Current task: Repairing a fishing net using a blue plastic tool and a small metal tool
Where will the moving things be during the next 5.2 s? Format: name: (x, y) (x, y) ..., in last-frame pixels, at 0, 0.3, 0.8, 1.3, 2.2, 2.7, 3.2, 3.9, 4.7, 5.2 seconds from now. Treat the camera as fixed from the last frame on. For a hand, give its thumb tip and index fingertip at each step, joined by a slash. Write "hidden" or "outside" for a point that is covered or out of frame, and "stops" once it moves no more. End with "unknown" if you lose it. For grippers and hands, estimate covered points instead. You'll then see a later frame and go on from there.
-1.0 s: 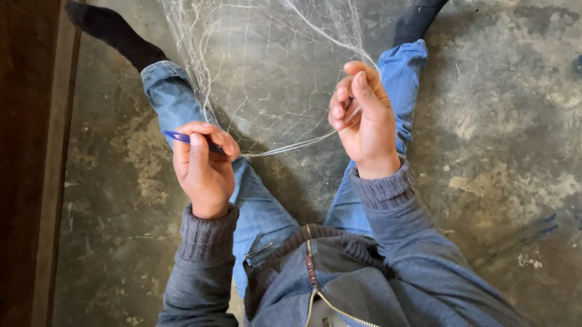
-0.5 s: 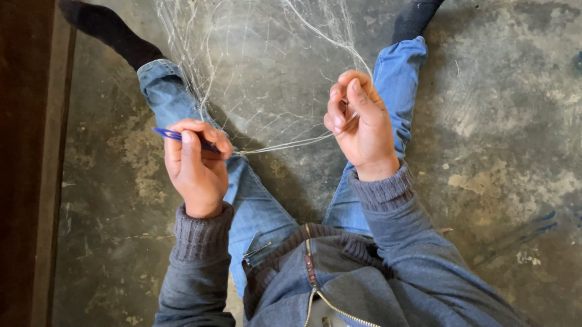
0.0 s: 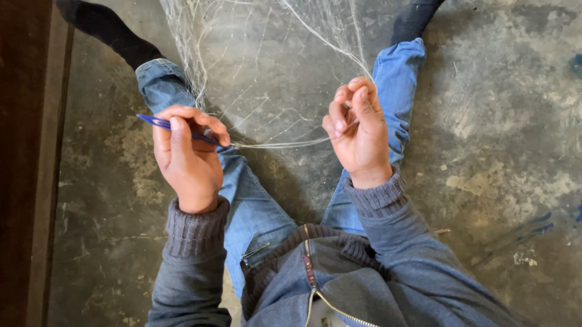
blue plastic netting needle: (180, 128) (183, 129) (185, 126) (128, 189) (339, 277) stops
translucent fishing net: (270, 69) (274, 68) (279, 65) (319, 62) (321, 53) (339, 51) (331, 55) stops
metal nail clipper: (255, 252) (255, 252) (255, 252) (255, 252) (259, 253) (261, 253) (270, 192) (298, 157) stops
left hand: (174, 120)/(187, 114) (179, 121)/(192, 114) (175, 117)/(192, 111) (164, 180)/(178, 173) (259, 264)/(259, 239) (257, 255)/(256, 253) (274, 196)/(238, 157) (282, 152)/(277, 140) (285, 156)/(279, 146) (291, 154)/(278, 145)
right hand: (363, 91)/(353, 87) (376, 87)/(365, 81) (381, 93)/(374, 84) (386, 97)/(383, 90) (408, 91)/(406, 83) (404, 91)/(403, 81) (403, 95)/(401, 87) (396, 104)/(394, 96) (390, 107)/(387, 99) (388, 108)/(386, 98)

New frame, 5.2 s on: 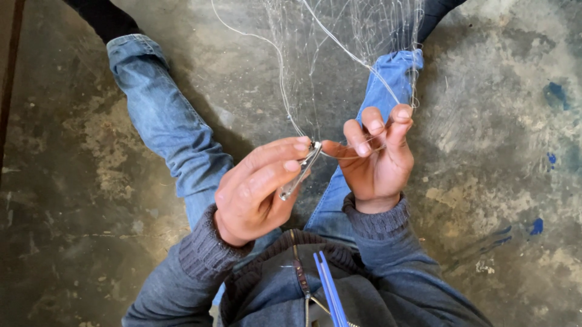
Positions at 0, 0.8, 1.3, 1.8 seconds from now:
metal nail clipper: (301, 171) (266, 158) (310, 157) (320, 154)
left hand: (303, 172)/(294, 166) (268, 163)/(232, 127) (311, 158)/(297, 106) (314, 156)/(315, 96)
right hand: (401, 126)/(403, 117) (390, 129)/(388, 123) (383, 136)/(379, 133) (380, 138)/(374, 135)

